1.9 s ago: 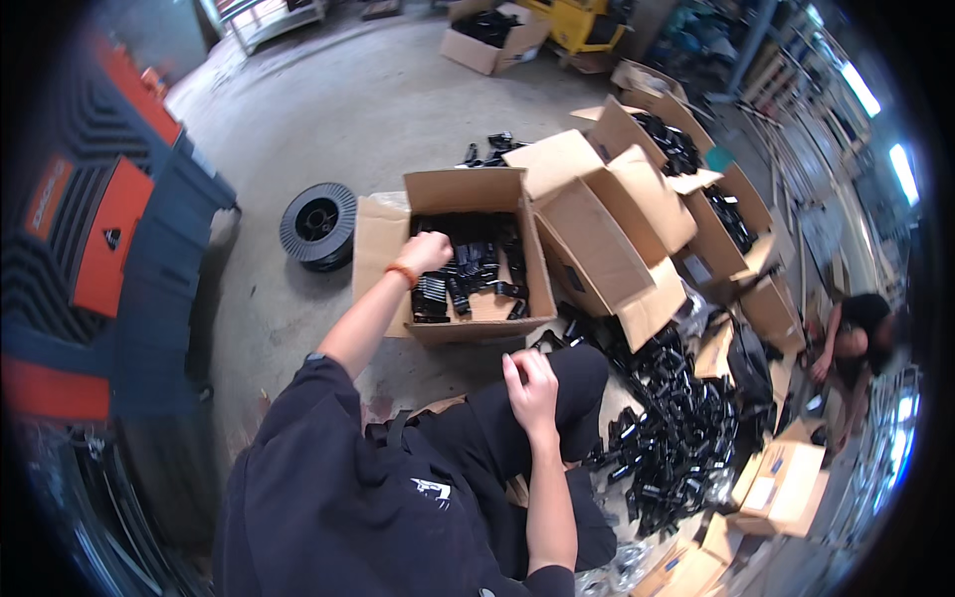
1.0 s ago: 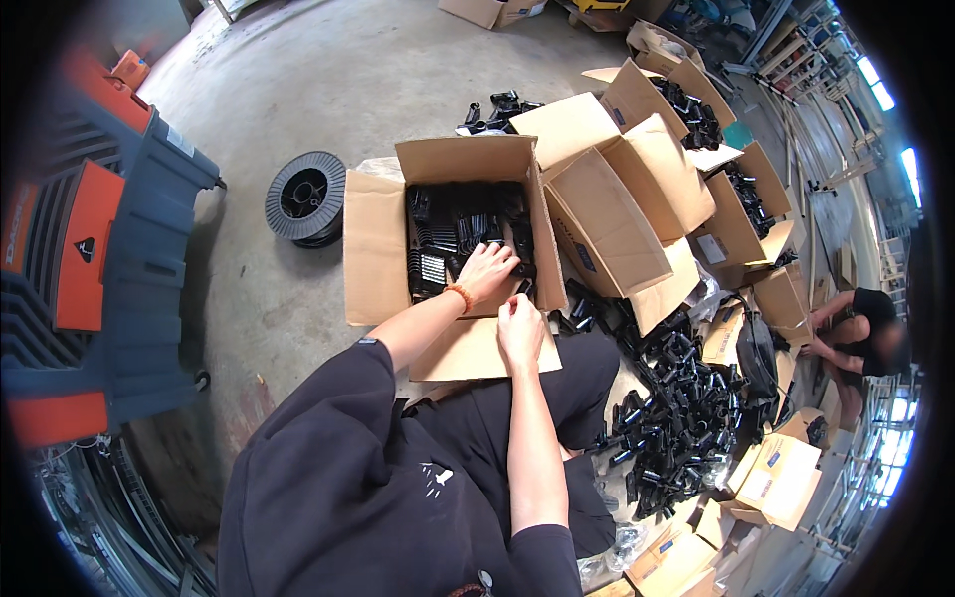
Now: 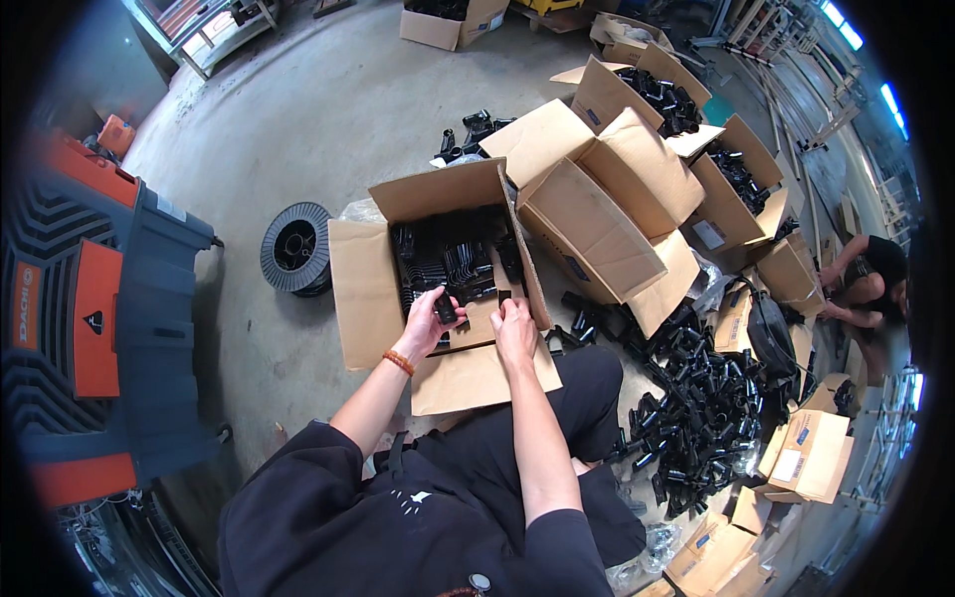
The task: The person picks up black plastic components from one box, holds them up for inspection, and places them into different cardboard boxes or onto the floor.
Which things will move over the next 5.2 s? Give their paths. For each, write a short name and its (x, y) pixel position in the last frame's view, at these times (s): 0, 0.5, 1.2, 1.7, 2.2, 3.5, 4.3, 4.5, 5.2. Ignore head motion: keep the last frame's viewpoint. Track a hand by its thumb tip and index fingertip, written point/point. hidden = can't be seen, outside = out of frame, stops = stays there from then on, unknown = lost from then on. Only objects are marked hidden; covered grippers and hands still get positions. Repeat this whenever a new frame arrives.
black pipe clamp half: (445, 309) (526, 346) (613, 438) (623, 477) (616, 472) (643, 495) (660, 517) (656, 521) (655, 499)
black pipe clamp half: (504, 300) (605, 390) (610, 437) (618, 476) (613, 471) (639, 495) (656, 516) (652, 520) (652, 499)
cardboard box flap: (482, 378) (474, 380) (451, 385) stops
left hand: (439, 287)/(448, 296) (525, 325)/(549, 319) (630, 416)/(630, 438) (635, 469)/(637, 481) (633, 454)/(627, 477) (656, 484)/(650, 498) (666, 520)/(679, 511) (653, 530)/(673, 514) (649, 516)/(663, 506)
right hand: (497, 315)/(504, 314) (598, 395)/(624, 372) (638, 511)/(643, 505) (627, 568)/(622, 567) (642, 533)/(642, 537) (670, 557)/(672, 558) (659, 554)/(671, 552) (656, 551)/(668, 552) (630, 524)/(653, 521)

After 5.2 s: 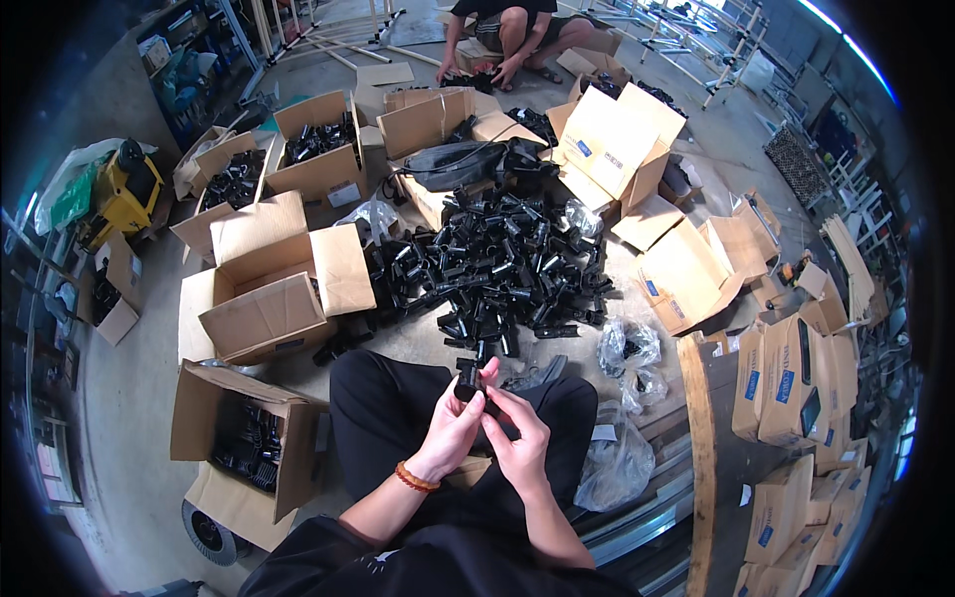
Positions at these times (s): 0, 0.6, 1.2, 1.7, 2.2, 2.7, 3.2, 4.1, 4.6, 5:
black pipe clamp half: (467, 381) (477, 391) (472, 385) (490, 381) (470, 370) (469, 365) (474, 394) (459, 406) (516, 399) (543, 398)
black pipe clamp half: (472, 381) (496, 391) (500, 386) (531, 373) (489, 371) (479, 365) (485, 397) (463, 410) (519, 403) (545, 402)
left hand: (482, 395)/(489, 371) (495, 402)/(496, 380) (485, 389)/(481, 364) (491, 385)/(491, 350) (477, 389)/(483, 358) (484, 390)/(485, 361) (501, 408)/(491, 379) (467, 411)/(463, 392) (507, 391)/(519, 395) (535, 389)/(544, 395)
right hand: (485, 416)/(492, 391) (509, 402)/(507, 388) (514, 397)/(509, 381) (538, 390)/(537, 374) (504, 392)/(509, 373) (487, 401)/(498, 374) (504, 418)/(502, 393) (509, 400)/(493, 386) (635, 391)/(638, 392) (630, 388)/(635, 390)

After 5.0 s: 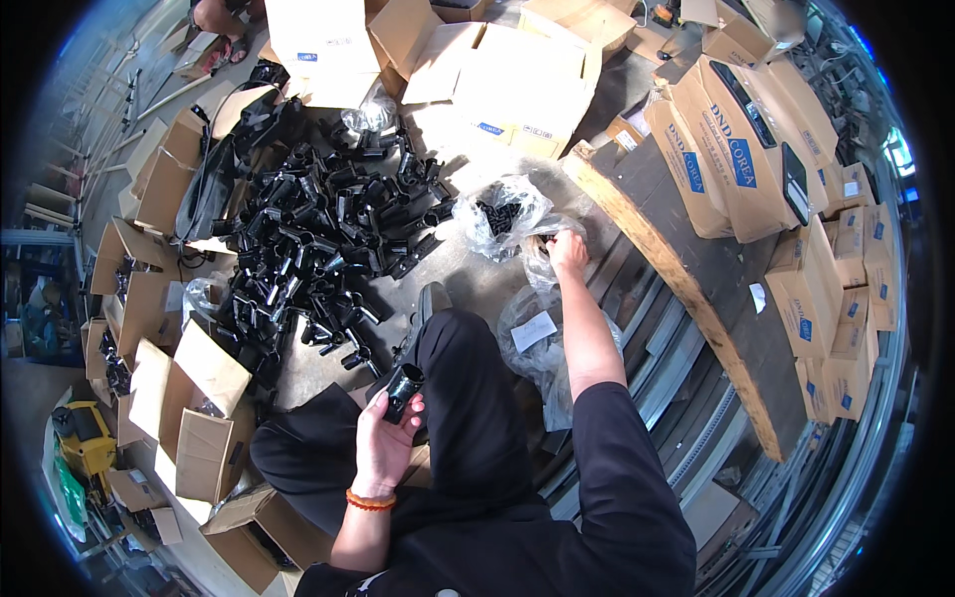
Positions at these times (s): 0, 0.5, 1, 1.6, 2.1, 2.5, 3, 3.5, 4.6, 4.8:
black pipe clamp half: (398, 393) (372, 395) (357, 403) (316, 449) (310, 457) (307, 458) (313, 449) (323, 444) (323, 435) (321, 435)
black pipe clamp half: (404, 394) (378, 396) (363, 404) (322, 449) (315, 457) (312, 458) (318, 447) (328, 442) (328, 434) (326, 433)
small nut: hidden hidden (553, 240) (332, 469) (322, 479) (322, 474) (324, 474) hidden hidden hidden
left hand: (379, 394)/(401, 384) (346, 398)/(375, 384) (332, 409)/(356, 391) (315, 482)/(292, 443) (307, 488)/(290, 447) (306, 487)/(287, 449) (313, 476)/(297, 442) (328, 466)/(311, 439) stops
right hand: (548, 244)/(557, 241) (553, 248)/(557, 240) (562, 243)/(557, 238) (345, 473)/(334, 464) (331, 485)/(324, 477) (326, 478)/(325, 469) (322, 477)/(325, 466) (316, 468)/(346, 455) (322, 461)/(335, 462) (328, 451)/(340, 453)

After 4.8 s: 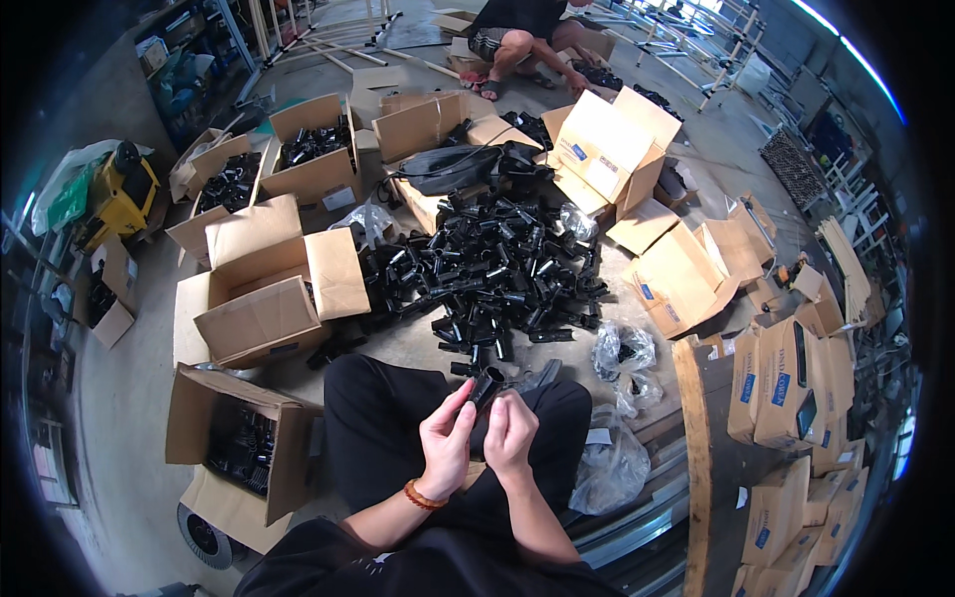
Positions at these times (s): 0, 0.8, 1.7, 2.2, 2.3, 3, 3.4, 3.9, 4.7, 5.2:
black pipe clamp half: (482, 388) (462, 391) (465, 394) (466, 394) (465, 394) (468, 406) (457, 403) (444, 414) (451, 405) (323, 284)
black pipe clamp half: (488, 390) (467, 393) (471, 397) (472, 396) (471, 396) (474, 407) (464, 400) (450, 414) (456, 405) (326, 284)
left hand: (467, 407)/(465, 380) (444, 404)/(444, 378) (446, 408)/(447, 382) (450, 410)/(448, 384) (453, 410)/(451, 385) (465, 420)/(465, 394) (459, 422)/(459, 388) (450, 433)/(458, 413) (446, 420)/(456, 403) (323, 286)/(339, 292)
right hand: (497, 399)/(492, 409) (469, 404)/(473, 400) (471, 405)/(474, 405) (476, 408)/(475, 410) (474, 407)/(475, 407) (485, 402)/(489, 390) (466, 404)/(477, 390) (454, 428)/(468, 405) (463, 415)/(466, 412) (495, 393)/(487, 412)

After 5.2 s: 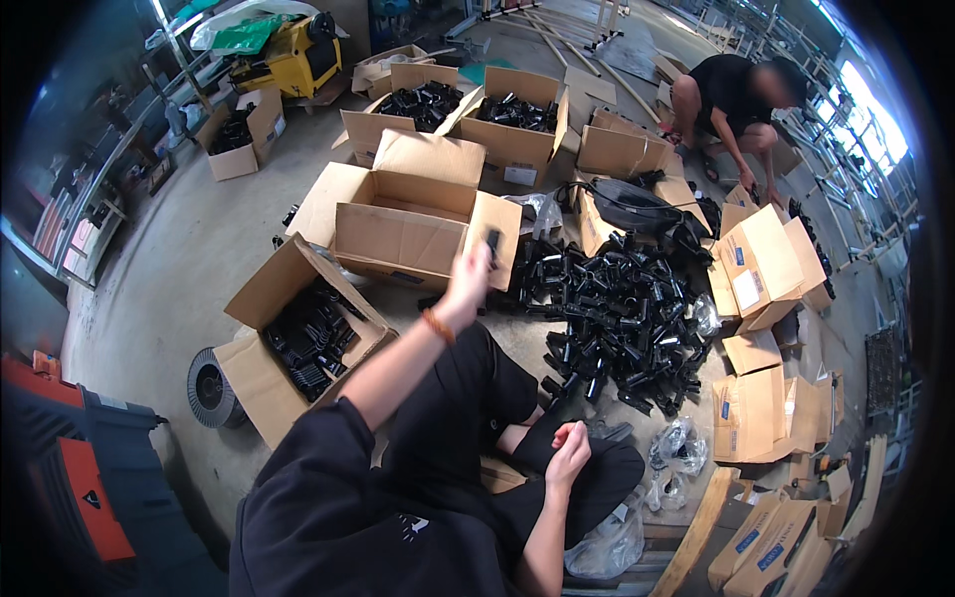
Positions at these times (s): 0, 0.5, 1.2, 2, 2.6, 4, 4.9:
black pipe clamp half: (492, 246) (430, 204) hidden hidden hidden hidden hidden
black pipe clamp half: (495, 248) (432, 207) hidden hidden hidden hidden hidden
black pipe clamp half: hidden hidden hidden hidden (307, 378) (591, 465) (601, 453)
black pipe clamp half: hidden hidden hidden (344, 368) (345, 367) (599, 471) (610, 458)
cardboard box flap: (258, 391) (258, 391) (258, 391) (333, 405) (355, 397) hidden hidden
left hand: (484, 246)/(493, 259) (484, 258)/(492, 265) (341, 379)/(324, 357) (328, 356)/(323, 348) (306, 363)/(305, 359) (603, 459)/(590, 475) (609, 426)/(622, 450)
right hand: (579, 425)/(561, 437) (583, 447)/(571, 451) (391, 361)/(393, 358) (365, 369)/(369, 364) (351, 359)/(358, 354) (670, 438)/(671, 441) (666, 483)/(675, 479)

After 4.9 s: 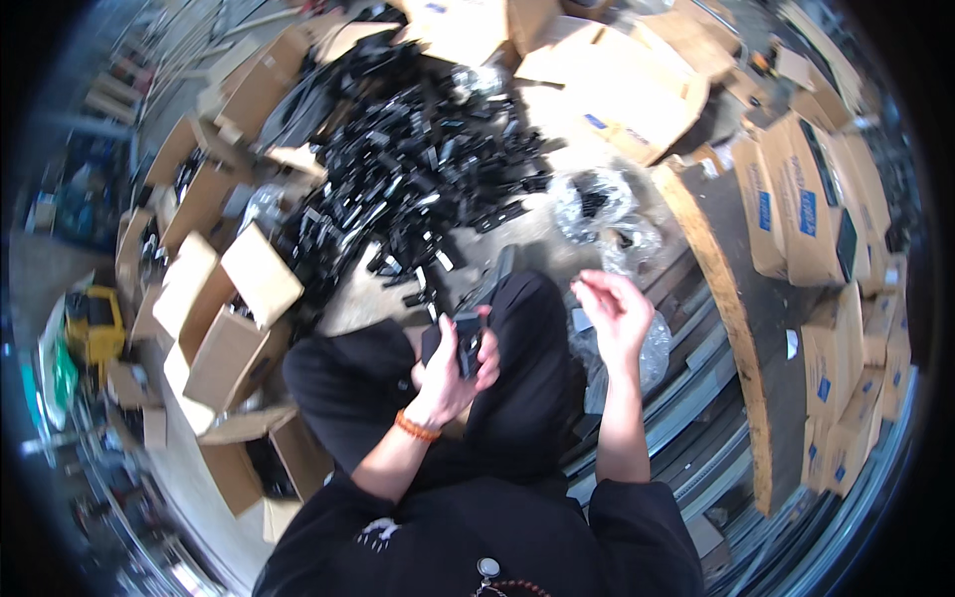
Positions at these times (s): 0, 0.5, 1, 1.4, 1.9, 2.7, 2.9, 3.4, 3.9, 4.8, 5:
black pipe clamp half: (466, 343) (415, 381) (394, 383) (404, 380) (380, 388) (381, 374) (381, 376) (388, 375) (413, 380) (390, 367) (394, 354)
black pipe clamp half: (470, 345) (412, 390) (397, 393) (425, 382) (391, 388) (381, 382) (386, 384) (390, 384) (412, 388) (393, 371) (399, 356)
small black bolt: (576, 279) (426, 387) hidden hidden hidden hidden hidden hidden hidden hidden hidden
left hand: (441, 316)/(488, 313) (386, 369)/(415, 338) (397, 387)/(396, 353) (394, 370)/(408, 342) (378, 414)/(383, 336) (393, 380)/(388, 350) (396, 382)/(394, 354) (403, 384)/(403, 352) (396, 386)/(411, 357) (373, 364)/(403, 357) (379, 352)/(405, 341)
right hand: (576, 289)/(583, 275) (448, 387)/(439, 380) (428, 406)/(423, 379) (445, 393)/(441, 364) (417, 405)/(417, 376) (411, 405)/(401, 378) (417, 403)/(409, 374) (415, 403)/(410, 369) (443, 390)/(418, 372) (639, 253)/(637, 253) (637, 247)/(640, 245)

